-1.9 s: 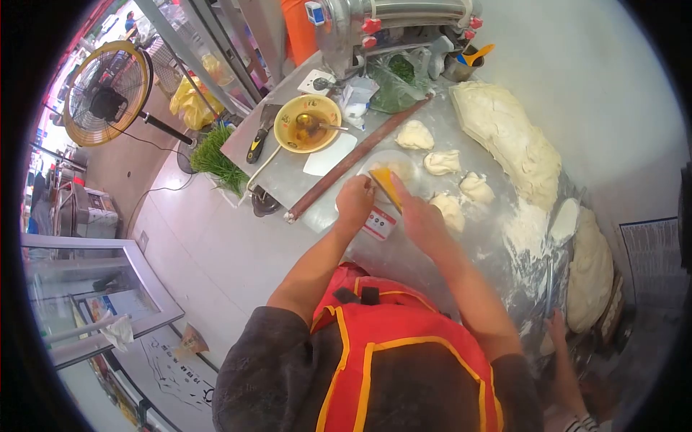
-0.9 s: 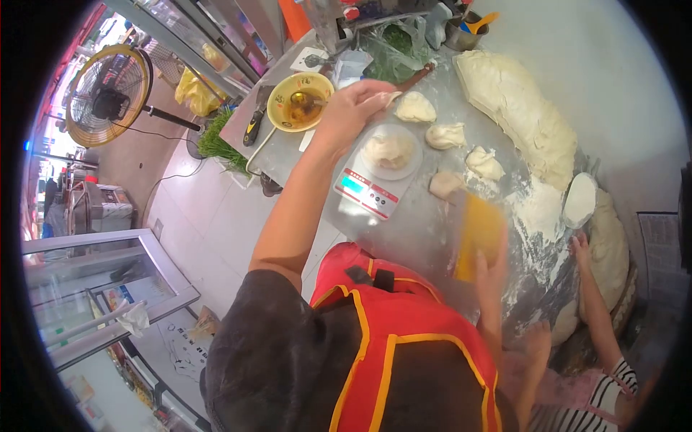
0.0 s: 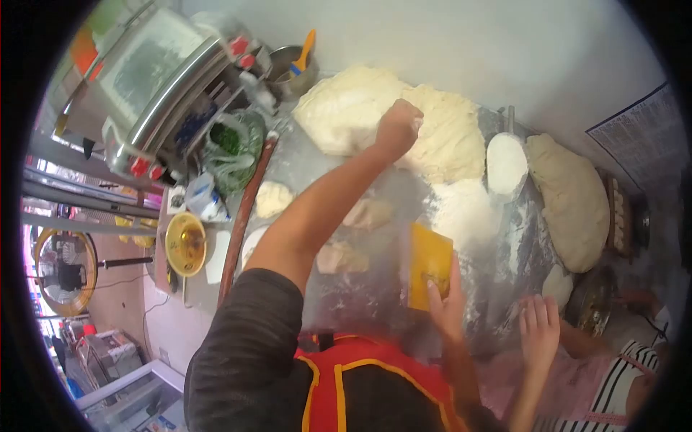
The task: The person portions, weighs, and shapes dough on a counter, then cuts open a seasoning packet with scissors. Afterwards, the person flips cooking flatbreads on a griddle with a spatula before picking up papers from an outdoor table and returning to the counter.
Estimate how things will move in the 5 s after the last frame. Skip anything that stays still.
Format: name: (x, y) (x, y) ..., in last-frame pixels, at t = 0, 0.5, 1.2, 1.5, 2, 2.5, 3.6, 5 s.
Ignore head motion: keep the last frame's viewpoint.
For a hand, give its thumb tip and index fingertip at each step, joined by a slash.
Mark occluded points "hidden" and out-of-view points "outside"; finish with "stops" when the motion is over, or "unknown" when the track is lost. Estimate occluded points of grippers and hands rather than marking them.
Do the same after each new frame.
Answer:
yellow dough scraper: (428, 267) (505, 165) (529, 275) (548, 253) (548, 253) (548, 253) hidden hidden
portion of white dough: hidden hidden (268, 255) (275, 255) (354, 312) (290, 335) (234, 405) outside
left hand: (417, 123)/(419, 115) (400, 124)/(400, 106) (274, 282)/(252, 250) (285, 282)/(276, 253) (345, 329)/(341, 303) (275, 326)/(294, 320) (227, 427)/(224, 416) outside
right hand: (435, 284)/(453, 255) (497, 211)/(513, 204) (550, 269)/(549, 259) (504, 281)/(511, 271) (355, 323)/(361, 295) (274, 358)/(263, 340) (221, 418)/(220, 413) outside

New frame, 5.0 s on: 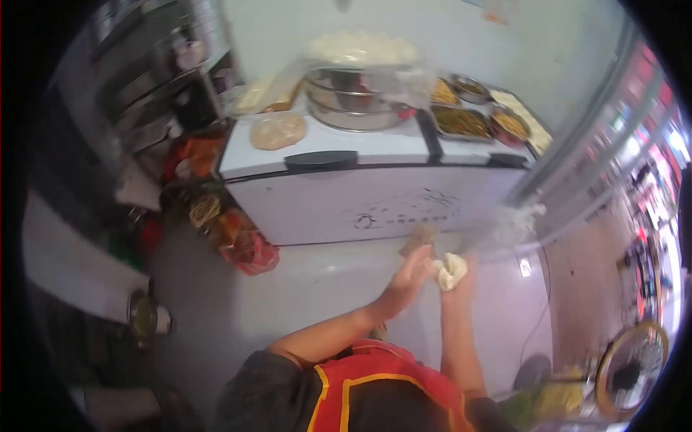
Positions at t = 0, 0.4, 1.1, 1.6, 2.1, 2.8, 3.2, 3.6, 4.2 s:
portion of white dough: (451, 271) (398, 228) (322, 207) (328, 183) (222, 222) (204, 205) (195, 237) (146, 285) (108, 325)
left hand: (428, 265)/(429, 252) (386, 212)/(395, 222) (306, 183)/(317, 187) (311, 177)/(316, 169) (206, 199)/(216, 188) (190, 204)/(183, 200) (187, 234)/(185, 230) (140, 280)/(141, 275) (113, 329)/(111, 328)
right hand: (469, 256)/(460, 257) (404, 210)/(393, 208) (362, 171)/(353, 167) (337, 161)/(335, 169) (215, 200)/(213, 192) (192, 193)/(185, 208) (178, 226)/(183, 229) (130, 272)/(132, 277) (105, 323)/(107, 322)

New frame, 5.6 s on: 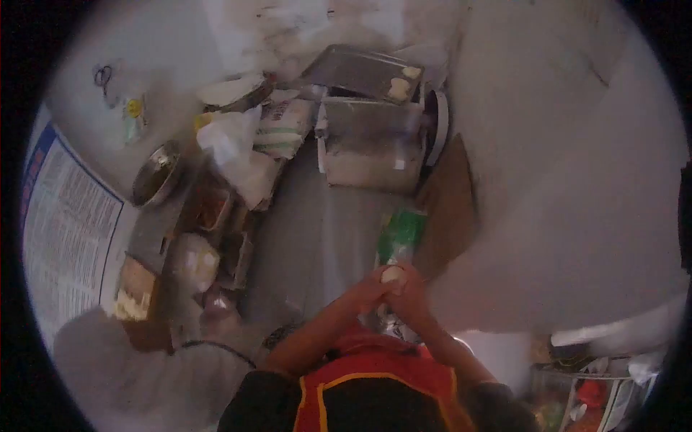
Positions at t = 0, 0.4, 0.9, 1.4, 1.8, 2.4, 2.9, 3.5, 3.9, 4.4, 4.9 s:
portion of white dough: (393, 278) (375, 145) (380, 84) hidden hidden hidden hidden hidden hidden hidden hidden
left hand: (397, 275)/(402, 270) (376, 143)/(374, 137) (404, 82)/(404, 75) (410, 152)/(414, 142) (409, 262)/(415, 264) (449, 347)/(455, 346) outside/(486, 426) outside/(487, 431) outside outside outside
right hand: (385, 288)/(397, 264) (408, 209)/(423, 193) (410, 230)/(426, 230) (413, 302)/(429, 314) (385, 392)/(388, 400) (416, 415)/(415, 418) outside outside outside outside outside

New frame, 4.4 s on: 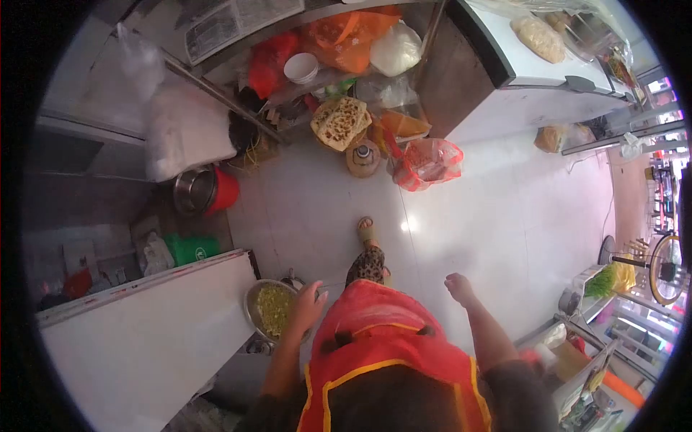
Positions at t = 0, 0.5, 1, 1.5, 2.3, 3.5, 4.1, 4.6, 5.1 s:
left hand: (325, 295)/(319, 285) (335, 232)/(329, 226) (355, 291)/(354, 291) (404, 302)/(400, 302) (444, 325)/(439, 327) (436, 317)/(437, 316) (430, 304)/(430, 301) (390, 296)/(392, 296) (350, 292)/(353, 290)
right hand: (448, 281)/(449, 278) (463, 233)/(463, 231) (493, 186)/(491, 185) (467, 158)/(463, 157) (517, 204)/(515, 201) (495, 184)/(492, 182) (442, 131)/(440, 132) (289, 62)/(288, 58) (262, 63)/(272, 57)

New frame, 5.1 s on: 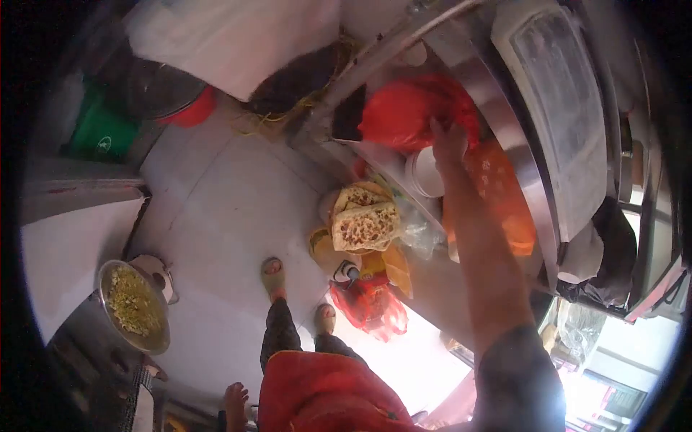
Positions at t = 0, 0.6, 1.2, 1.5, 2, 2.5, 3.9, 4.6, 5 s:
left hand: (236, 387)/(237, 384) (247, 384)/(248, 382) (254, 384)/(256, 382) (258, 381)/(258, 379) (254, 376)/(254, 374) (306, 293)/(301, 281) (308, 336)/(303, 329) (330, 362)/(322, 352) (351, 390)/(345, 380)
right hand: (431, 116)/(441, 125) (436, 131)/(443, 125) (422, 120)/(429, 120) (437, 107)/(440, 110) (450, 128)/(467, 115) (462, 116)/(478, 107) (463, 125)/(469, 117) (411, 289)/(413, 269) (390, 378)/(393, 367)

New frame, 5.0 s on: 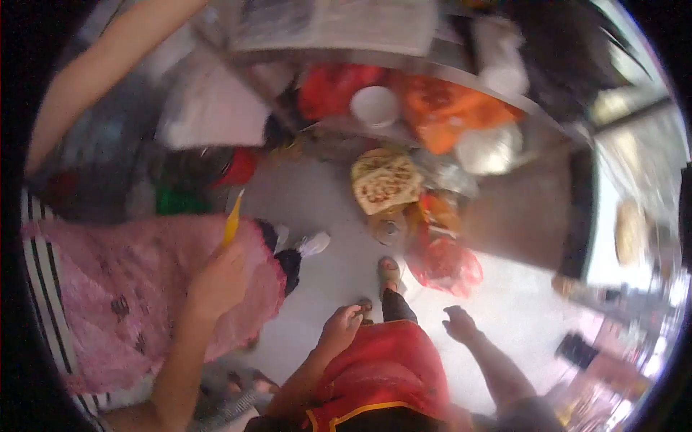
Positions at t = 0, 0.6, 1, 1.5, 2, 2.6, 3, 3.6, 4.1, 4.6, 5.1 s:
left hand: (359, 316)/(355, 307) (369, 381)/(367, 367) (430, 412)/(431, 400) (497, 429)/(500, 421) (525, 420)/(527, 413) (544, 411)/(544, 406) outside outside outside/(484, 429) outside outside
right hand: (444, 323)/(446, 310) (429, 410)/(435, 404) (447, 429)/(450, 425) outside outside outside outside outside outside outside outside

